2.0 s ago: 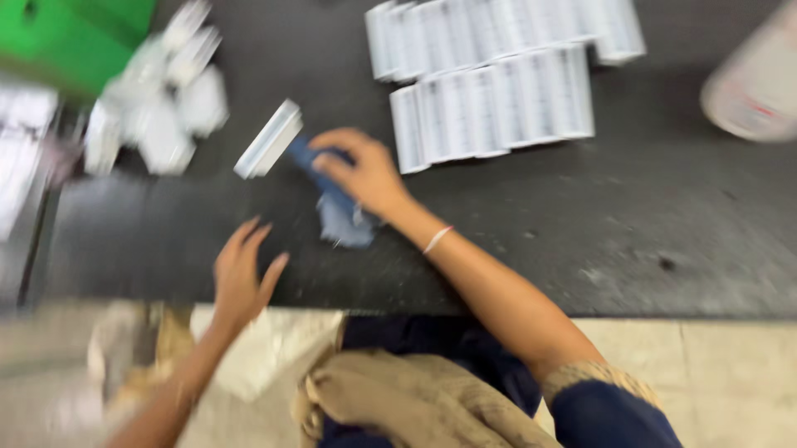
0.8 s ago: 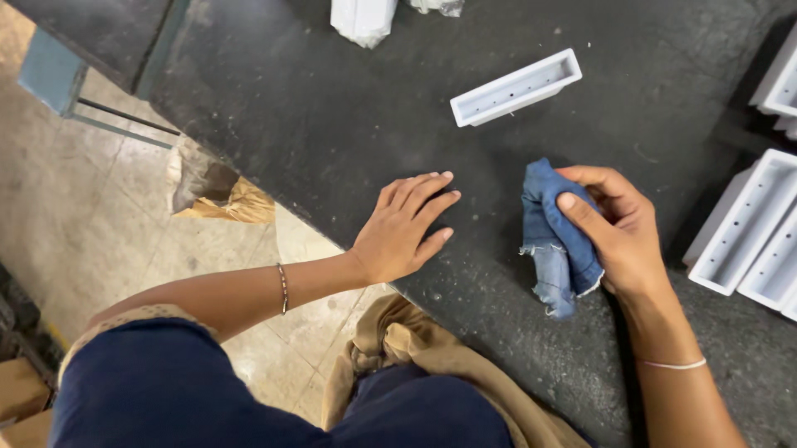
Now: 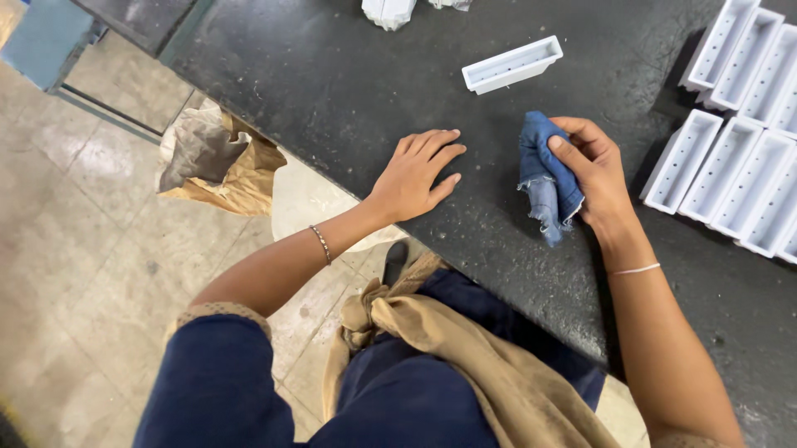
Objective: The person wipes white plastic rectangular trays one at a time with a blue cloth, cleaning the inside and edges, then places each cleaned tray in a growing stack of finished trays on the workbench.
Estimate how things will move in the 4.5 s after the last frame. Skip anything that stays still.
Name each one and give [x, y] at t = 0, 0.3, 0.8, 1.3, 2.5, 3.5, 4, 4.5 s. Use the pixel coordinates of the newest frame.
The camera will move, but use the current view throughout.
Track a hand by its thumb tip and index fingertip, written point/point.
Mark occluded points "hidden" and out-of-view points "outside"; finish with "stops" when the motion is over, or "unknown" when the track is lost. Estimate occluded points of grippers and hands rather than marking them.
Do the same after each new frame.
blue cloth: [548, 174] [553, 170] [558, 168] [574, 301] [648, 335] [602, 256] [590, 211] [549, 225]
white plastic tray: [512, 63] [512, 63] [512, 63] [516, 59] [488, 69] stops
white plastic tray: [682, 161] [682, 161] [682, 161] [682, 161] [567, 228] [556, 236] [534, 223] [550, 229]
left hand: [455, 179]/[461, 148] [458, 173]/[462, 145] [462, 154]/[456, 115] [501, 82]/[484, 61] [534, 236]/[523, 209] [528, 253]/[526, 220] [515, 244]/[508, 197] [516, 248]/[517, 202]
right hand: [552, 141]/[549, 125] [561, 135]/[557, 119] [568, 134]/[565, 117] [594, 268]/[587, 251] [679, 312]/[675, 293] [592, 239]/[601, 225] [560, 240]/[576, 220] [540, 251]/[551, 234]

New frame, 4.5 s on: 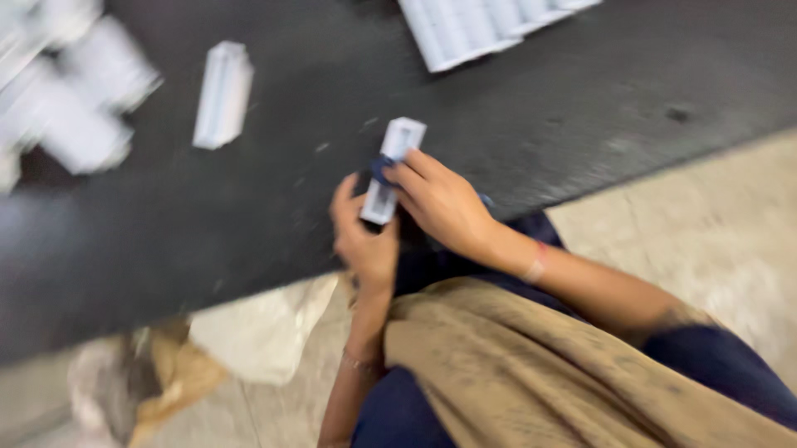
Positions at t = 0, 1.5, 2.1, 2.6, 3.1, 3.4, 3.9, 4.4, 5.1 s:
blue cloth: [384, 171] [371, 159] [376, 195] [408, 121] [438, 177] [385, 164] [368, 172] [378, 233] [370, 162]
white plastic tray: [391, 171] [394, 158] [390, 158] [385, 159] [373, 201] [390, 218] [390, 225] [345, 192] [377, 213]
left hand: [389, 206]/[349, 178] [404, 196]/[326, 166] [395, 191]/[320, 166] [395, 190]/[334, 158] [341, 179]/[359, 162] [360, 178]/[380, 168] [361, 183]/[377, 175] [309, 166]/[334, 161] [342, 176]/[368, 168]
right hand: [399, 193]/[391, 174] [388, 174]/[379, 163] [400, 202]/[390, 189] [413, 135]/[409, 123] [425, 155]/[422, 137] [389, 182]/[379, 145] [380, 183]/[366, 164] [399, 253]/[377, 242] [379, 175]/[372, 162]

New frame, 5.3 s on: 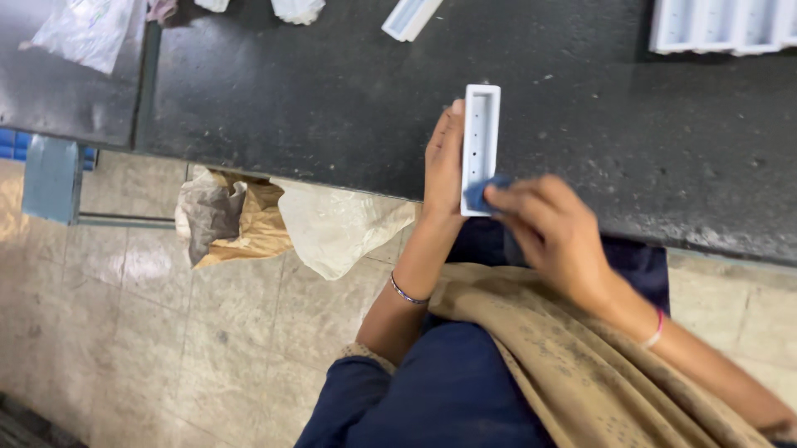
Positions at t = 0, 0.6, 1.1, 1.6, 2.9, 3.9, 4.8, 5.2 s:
blue cloth: [486, 194] [510, 203] [632, 184] [631, 192] [609, 200] [602, 125] [612, 127] [612, 130]
white plastic tray: [481, 148] [467, 132] [469, 135] [462, 70] [418, 30] stops
white plastic tray: [675, 24] [675, 24] [675, 24] [675, 24] [675, 24] [546, 131] [554, 129] [556, 128]
left hand: [456, 109]/[484, 116] [427, 110]/[442, 100] [437, 106]/[466, 105] [446, 74]/[414, 48] [636, 73]/[646, 31] [544, 164]/[507, 106] [544, 165]/[494, 100] [545, 169]/[500, 105]
right hand: [504, 210]/[497, 187] [506, 195]/[516, 176] [642, 151]/[655, 140] [642, 159]/[652, 149] [621, 161]/[632, 148] [613, 105]/[614, 85] [608, 119]/[608, 99] [610, 125]/[611, 111]

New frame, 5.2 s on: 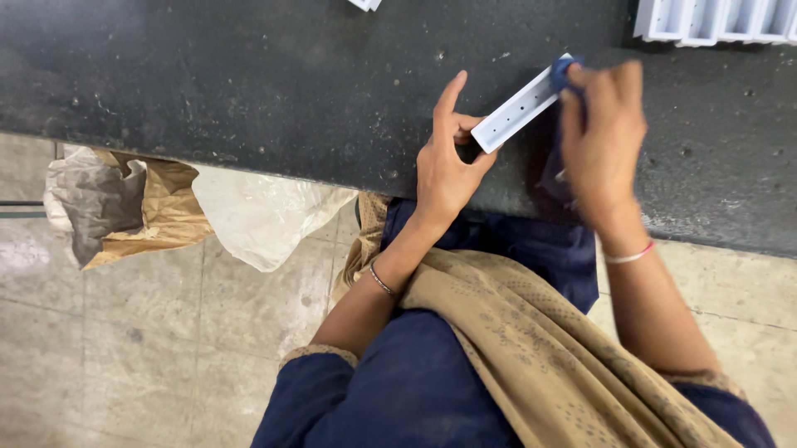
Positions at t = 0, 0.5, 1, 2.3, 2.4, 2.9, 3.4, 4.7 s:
blue cloth: [562, 106] [577, 98] [578, 123] [579, 156] [586, 159] [544, 98] [576, 87] [605, 126]
white plastic tray: [521, 106] [521, 105] [518, 107] [513, 108] [512, 100] [514, 99] [518, 97] outside
left hand: [498, 145]/[456, 77] [489, 140]/[486, 104] [482, 132]/[481, 98] [524, 106]/[531, 69] [489, 73]/[483, 32] [505, 116]/[495, 70] [502, 108]/[488, 60] outside
right hand: [559, 101]/[561, 87] [576, 83]/[588, 56] [572, 83]/[575, 67] [574, 118]/[584, 100] [582, 126]/[594, 110] [531, 92]/[552, 81] [584, 52]/[601, 36] [618, 94]/[633, 86]

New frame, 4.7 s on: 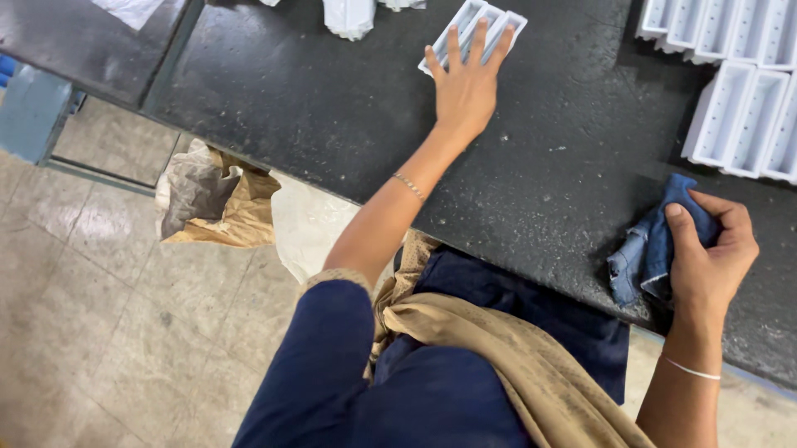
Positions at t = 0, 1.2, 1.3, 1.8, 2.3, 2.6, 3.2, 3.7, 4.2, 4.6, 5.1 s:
blue cloth: [656, 239] [653, 242] [660, 237] [607, 260] [583, 273] [572, 296] [585, 300] [605, 282] [646, 162] [572, 201] [579, 192]
white plastic tray: [498, 45] [475, 69] [475, 69] [475, 69] [475, 69] [475, 69] hidden hidden hidden hidden hidden
white plastic tray: [655, 15] [649, 4] [634, 39] [582, 155] [582, 155] [582, 155] [582, 155] [582, 155] [583, 155] [589, 154] [591, 154]
left hand: [486, 71]/[508, 26] [646, 72]/[641, 17] [627, 104]/[622, 60] [589, 248]/[579, 212] [585, 250]/[578, 258] [585, 255]/[585, 253] [590, 250]/[579, 234] [590, 265]/[600, 240] [571, 192]/[557, 167] [570, 197]/[556, 173] [566, 191]/[559, 169]
right hand: [673, 212]/[689, 208] [676, 207]/[693, 198] [680, 204]/[694, 195] [650, 240]/[644, 237] [642, 268]/[671, 238] [589, 286]/[595, 251] [628, 280]/[609, 253] [645, 256]/[629, 242] [640, 157]/[666, 127] [581, 202]/[577, 176] [589, 189]/[586, 166]

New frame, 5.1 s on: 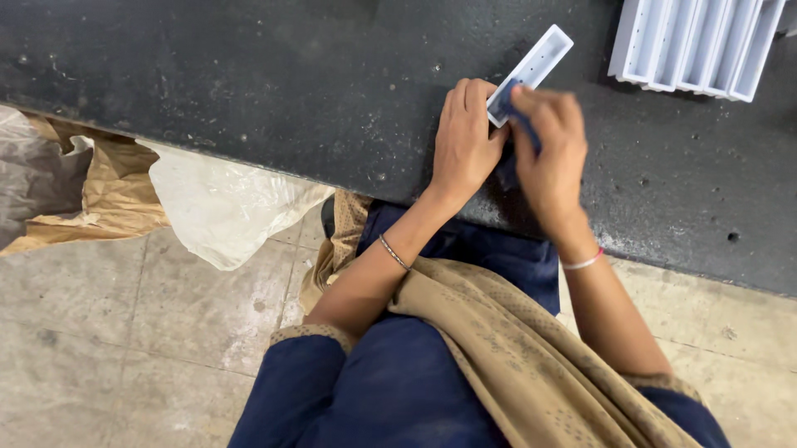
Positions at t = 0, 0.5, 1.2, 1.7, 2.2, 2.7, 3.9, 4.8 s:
blue cloth: [517, 118] [518, 95] [528, 72] [527, 74] [523, 80] [514, 85] [599, 102] [567, 130]
white plastic tray: [529, 75] [531, 70] [521, 78] [522, 78] [528, 74] [531, 72] [506, 89] [504, 101]
left hand: [502, 118]/[495, 95] [501, 121]/[491, 97] [504, 123]/[494, 97] [503, 122]/[493, 97] [502, 117]/[492, 94] [500, 118]/[491, 95] [471, 99]/[473, 58] [522, 107]/[535, 81]
right hand: [526, 114]/[524, 90] [520, 90]/[522, 71] [526, 73]/[529, 57] [524, 76]/[527, 60] [527, 74]/[528, 58] [518, 86]/[520, 68] [593, 78]/[605, 60] [565, 102]/[577, 85]

